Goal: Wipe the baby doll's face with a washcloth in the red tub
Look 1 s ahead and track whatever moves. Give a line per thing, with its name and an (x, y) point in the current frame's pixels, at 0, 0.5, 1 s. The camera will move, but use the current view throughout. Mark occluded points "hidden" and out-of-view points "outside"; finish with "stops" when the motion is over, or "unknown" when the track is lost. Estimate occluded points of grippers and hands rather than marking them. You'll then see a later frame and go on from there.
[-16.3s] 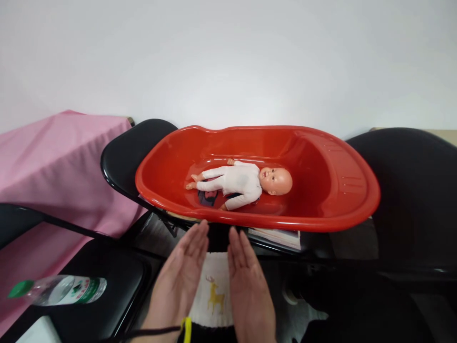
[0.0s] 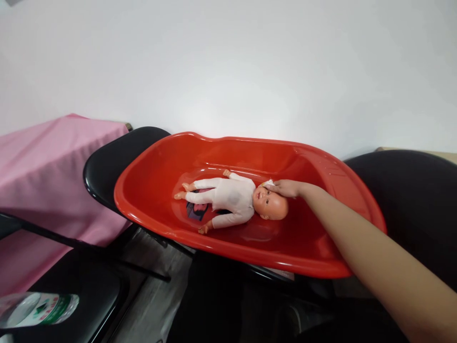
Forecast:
white washcloth with yellow deer: (269, 185) (264, 179) (260, 181)

